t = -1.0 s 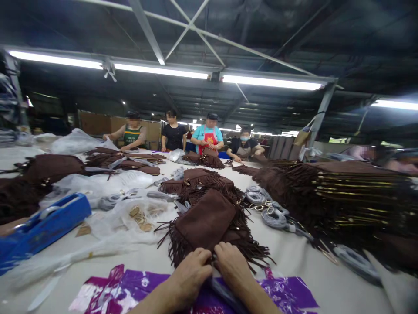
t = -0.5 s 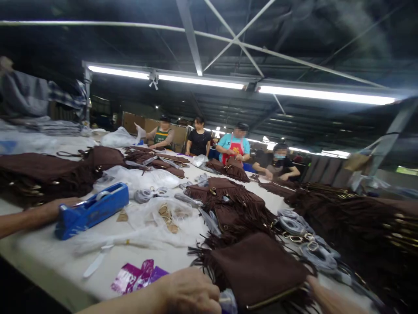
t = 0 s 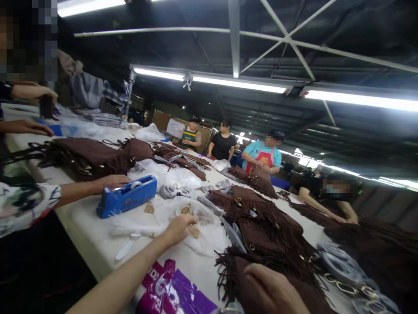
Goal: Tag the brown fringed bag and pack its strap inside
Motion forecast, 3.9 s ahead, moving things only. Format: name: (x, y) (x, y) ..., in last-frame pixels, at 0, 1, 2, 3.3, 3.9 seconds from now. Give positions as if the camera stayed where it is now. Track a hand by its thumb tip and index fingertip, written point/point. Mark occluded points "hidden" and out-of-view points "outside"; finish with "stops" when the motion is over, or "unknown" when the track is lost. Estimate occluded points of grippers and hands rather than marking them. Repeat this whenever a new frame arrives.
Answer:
kraft paper hang tag: hidden (237, 269) outside outside outside
left hand: (189, 229)/(198, 229) (186, 237)/(197, 232) outside (228, 307)/outside (239, 313)/outside

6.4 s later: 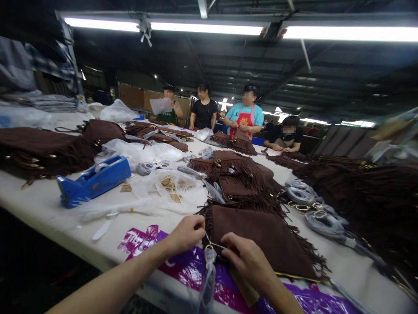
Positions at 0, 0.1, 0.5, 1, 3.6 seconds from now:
kraft paper hang tag: (244, 288) (243, 285) (208, 248) (209, 246) (175, 229)
left hand: (202, 236)/(203, 236) (202, 229)/(203, 228) (207, 219)/(208, 220) (213, 230)/(212, 229) (129, 215)/(138, 200)
right hand: (224, 250)/(221, 249) (225, 246)/(223, 250) (209, 228)/(210, 237) (210, 226)/(213, 239) unknown

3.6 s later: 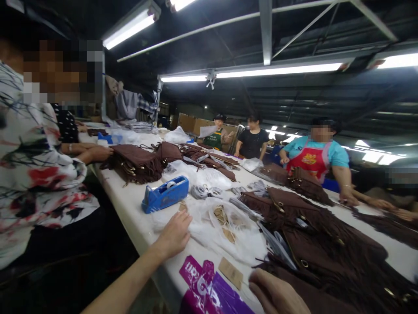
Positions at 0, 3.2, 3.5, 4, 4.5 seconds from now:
coiled strap in gray wrapping: hidden (314, 289) (300, 313) outside outside
left hand: (187, 235)/(194, 221) (382, 312)/(354, 298) outside outside outside

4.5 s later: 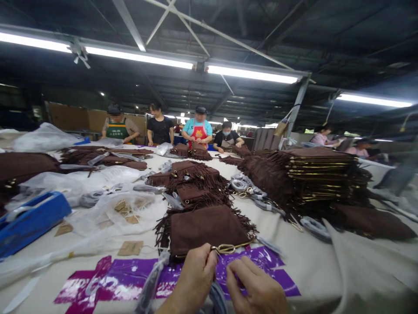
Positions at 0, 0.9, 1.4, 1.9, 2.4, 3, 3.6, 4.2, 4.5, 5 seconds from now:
coiled strap in gray wrapping: (217, 298) (220, 308) (245, 302) (262, 291) (212, 284) stops
left hand: (215, 249)/(214, 266) (226, 252)/(235, 262) (250, 231)/(255, 219) (199, 224)/(197, 231) (189, 218)/(187, 224) (187, 220)/(188, 226) (186, 221)/(187, 225) (184, 222)/(189, 217) (177, 232)/(183, 235) (179, 244)/(180, 239)

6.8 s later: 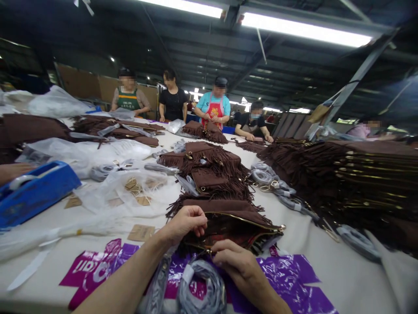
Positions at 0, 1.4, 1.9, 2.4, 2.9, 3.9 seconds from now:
coiled strap in gray wrapping: (202, 288) (202, 278) (202, 280) (210, 285) hidden hidden
left hand: (210, 222)/(205, 223) (210, 227)/(210, 233) (209, 226)/(213, 232) (195, 225)/(201, 224) (202, 241)/(214, 246) (281, 309)/(277, 284)
right hand: (218, 258)/(211, 266) (215, 228)/(213, 235) (219, 234)/(214, 233) (210, 310)/(218, 299) (240, 239)/(230, 238) (289, 277)/(281, 278)

